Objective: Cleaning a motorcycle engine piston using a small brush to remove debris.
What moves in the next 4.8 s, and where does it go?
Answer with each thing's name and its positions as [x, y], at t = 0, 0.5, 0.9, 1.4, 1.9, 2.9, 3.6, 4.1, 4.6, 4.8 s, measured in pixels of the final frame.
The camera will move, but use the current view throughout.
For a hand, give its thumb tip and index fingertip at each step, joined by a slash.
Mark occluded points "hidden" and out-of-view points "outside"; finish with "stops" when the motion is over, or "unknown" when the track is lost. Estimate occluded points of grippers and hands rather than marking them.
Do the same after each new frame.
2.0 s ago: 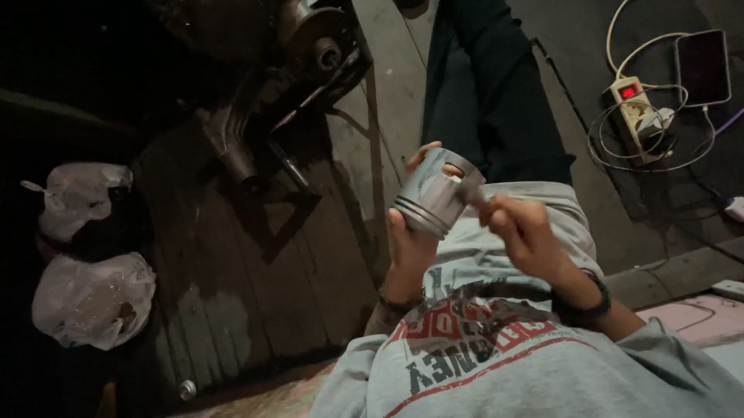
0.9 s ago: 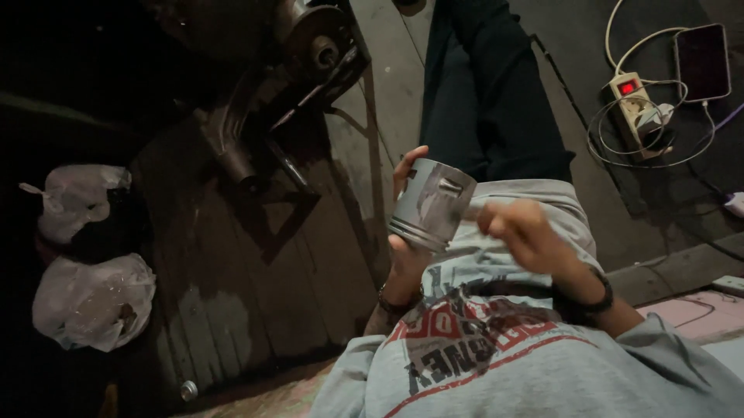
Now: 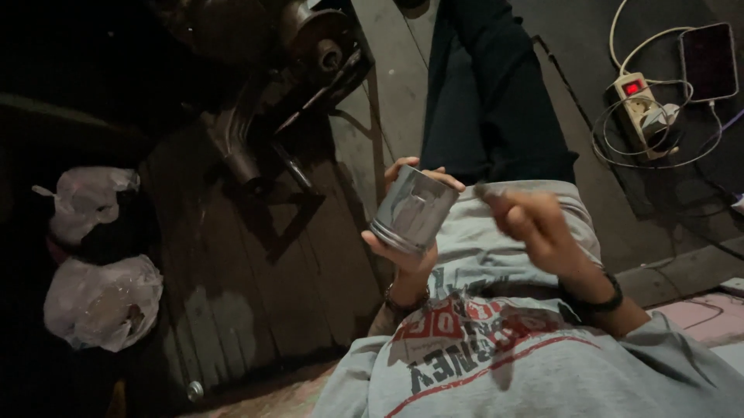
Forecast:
silver metal engine piston: [413, 211] [434, 230] [442, 233] [440, 230] [439, 237] [444, 226] [440, 220] [437, 224] [442, 235] [453, 228]
small red-handled brush: [502, 206] [498, 211] [505, 216] [527, 201] [523, 210] [511, 233] [503, 232] [514, 214] [517, 213] [530, 203]
left hand: [359, 244]/[409, 164] [398, 281]/[435, 177] [414, 290]/[446, 182] [425, 283]/[430, 173] [438, 293]/[427, 190] [437, 273]/[431, 179] [426, 268]/[429, 172] [411, 269]/[429, 177] [455, 284]/[426, 194] [479, 274]/[437, 190]
right hand: [514, 205]/[503, 234] [512, 207]/[507, 243] [517, 212]/[516, 246] [533, 211]/[541, 198] [529, 218]/[537, 216] [522, 241]/[532, 241] [510, 243]/[514, 238] [517, 224]/[524, 223] [527, 222]/[532, 217] [536, 208]/[541, 199]

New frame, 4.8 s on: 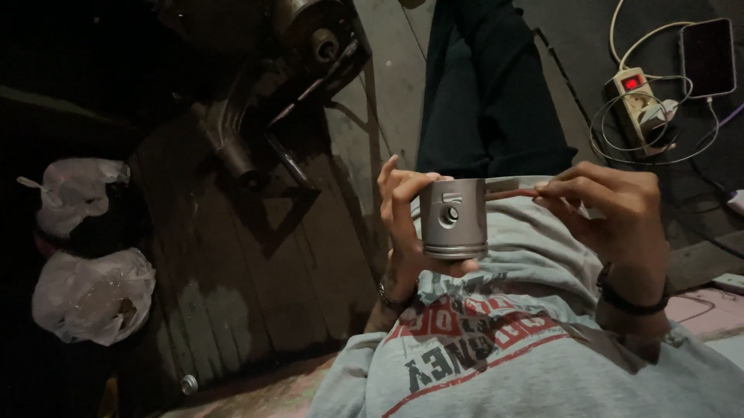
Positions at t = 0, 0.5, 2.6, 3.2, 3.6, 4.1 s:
silver metal engine piston: [453, 218] [449, 217] [430, 187] [426, 177] [449, 171] [459, 166]
small red-handled brush: [530, 193] [539, 194] [393, 235] [537, 155] [537, 201] [501, 217]
left hand: [479, 266]/[437, 179] [451, 270]/[436, 172] [375, 222]/[452, 181] [364, 167]/[463, 136] [383, 187]/[445, 124] [413, 211]/[443, 122]
right hand: [536, 198]/[542, 189] [539, 196]/[547, 188] [399, 250]/[385, 258] [568, 111]/[531, 108] [552, 191]/[552, 177] [519, 199]/[503, 199]

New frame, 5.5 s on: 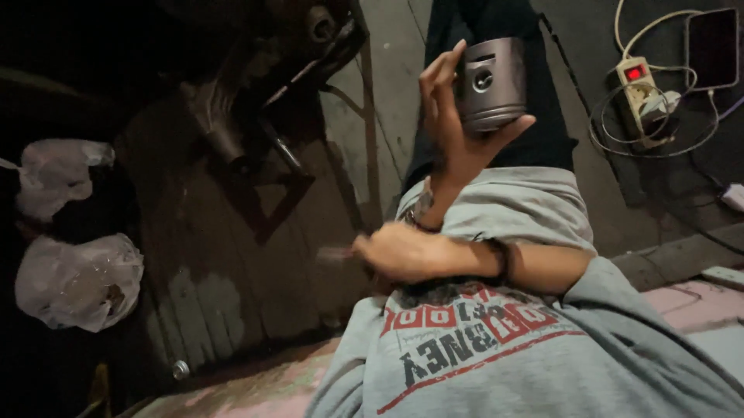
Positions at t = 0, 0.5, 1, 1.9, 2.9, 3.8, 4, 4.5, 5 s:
silver metal engine piston: [493, 84] [459, 121] [466, 140] [461, 156] [453, 153] [437, 205] [436, 202] [435, 200] [451, 201]
small red-handled brush: [355, 252] [537, 160] [535, 200] [546, 169] [627, 124] [555, 205] [561, 191] [585, 200] [555, 196]
left hand: [534, 113]/[458, 51] [403, 116]/[444, 114] [388, 142]/[476, 101] [384, 151]/[477, 116] [385, 160]/[449, 112] [456, 243]/[423, 176] [456, 238]/[425, 170] [448, 234]/[428, 159] [469, 236]/[442, 160]
right hand: [374, 267]/[372, 252] [548, 165]/[515, 168] [528, 196]/[513, 199] [545, 175]/[527, 190] [609, 163]/[643, 138] [581, 215]/[604, 191] [589, 205]/[613, 188] [659, 232]/[626, 208] [607, 196]/[584, 199]

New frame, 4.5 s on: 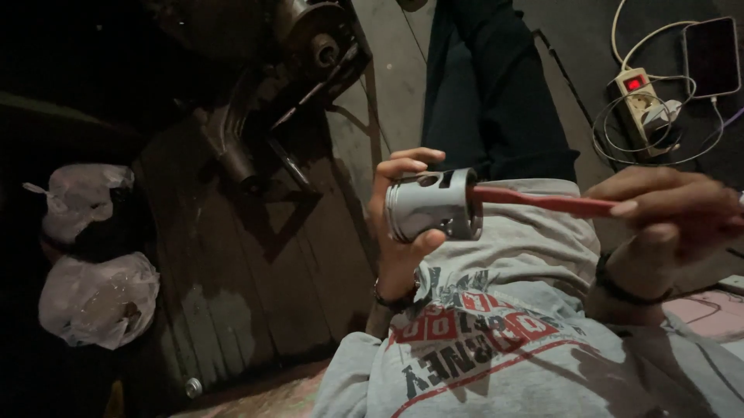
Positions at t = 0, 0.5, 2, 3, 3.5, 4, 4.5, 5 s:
silver metal engine piston: [432, 206] [448, 206] [450, 222] [453, 198] [444, 203] [442, 208] [447, 218] [481, 219]
small red-handled brush: [575, 206] [546, 202] [618, 206] [630, 193] outside [628, 201] [617, 206] [583, 207]
left hand: [446, 236]/[425, 169] [466, 238]/[438, 169] [396, 230]/[454, 180] [429, 192]/[452, 157] [402, 194]/[443, 161] [403, 200]/[438, 166] [445, 234]/[435, 179] [504, 266]/[453, 209]
right hand: [646, 232]/[614, 212] [595, 200]/[574, 204] [710, 249]/[673, 202] [697, 244]/[677, 203] outside outside/[707, 190] outside/[683, 190] [646, 181]/[628, 196]

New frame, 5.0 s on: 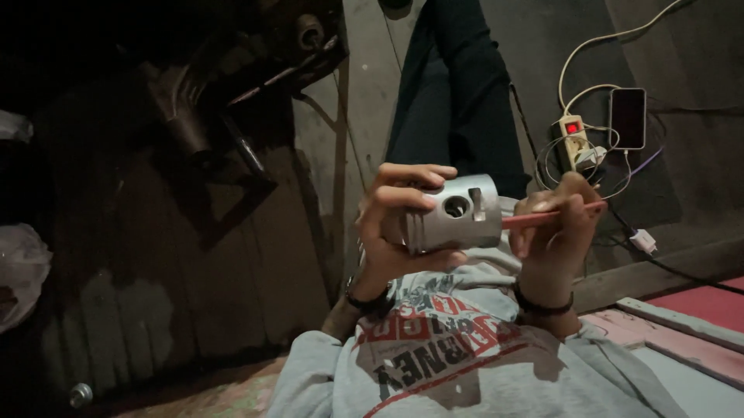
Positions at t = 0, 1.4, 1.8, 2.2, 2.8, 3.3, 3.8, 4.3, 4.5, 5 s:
silver metal engine piston: [451, 215] [430, 219] [410, 210] [414, 191] [428, 195] [435, 202] [423, 215] [423, 220] [424, 218] [429, 210]
small red-handled brush: [529, 219] [526, 232] [542, 226] [546, 214] [578, 203] [562, 213] [562, 234] [567, 215] [570, 213] [565, 208]
left hand: [465, 261]/[428, 201] [421, 237]/[416, 183] [376, 218]/[397, 173] [371, 192]/[398, 159] [437, 238]/[413, 155] [457, 246]/[426, 172] [416, 241]/[416, 178] [420, 247]/[421, 185] [417, 244]/[423, 185] [422, 232]/[429, 177]
right hand: [580, 202]/[564, 214] [586, 242]/[542, 226] [609, 229]/[575, 226] [620, 213]/[601, 215] [633, 214]/[651, 224] [621, 243]/[592, 226] [661, 260]/[618, 240] [650, 233]/[619, 215] [647, 234]/[621, 216] [638, 239]/[613, 212]

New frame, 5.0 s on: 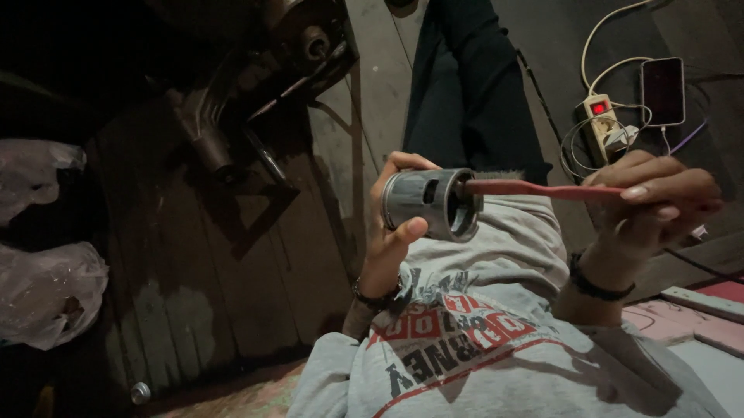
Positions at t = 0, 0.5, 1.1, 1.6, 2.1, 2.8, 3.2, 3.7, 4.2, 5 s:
silver metal engine piston: [431, 204] [436, 198] [440, 217] [436, 224] [432, 224] [435, 226] [433, 225] [438, 219] stops
small red-handled brush: [584, 192] [597, 202] [591, 202] [586, 199] [593, 204] [589, 195] [587, 199] [577, 210] [594, 203] [590, 220]
left hand: [422, 228]/[431, 170] [466, 243]/[417, 172] [457, 265]/[425, 180] [448, 269]/[421, 185] [442, 272]/[417, 186] [445, 273]/[421, 188] [442, 273]/[418, 186] [458, 267]/[421, 186] [467, 267]/[427, 188] [473, 254]/[425, 198]
right hand: [667, 220]/[639, 192] [698, 214]/[647, 192] [672, 205]/[647, 193] [669, 192]/[642, 188] [681, 196]/[650, 189] [674, 188]/[645, 185] [673, 183]/[633, 183] [675, 210]/[638, 198] [678, 228]/[650, 202] [686, 238]/[635, 216]

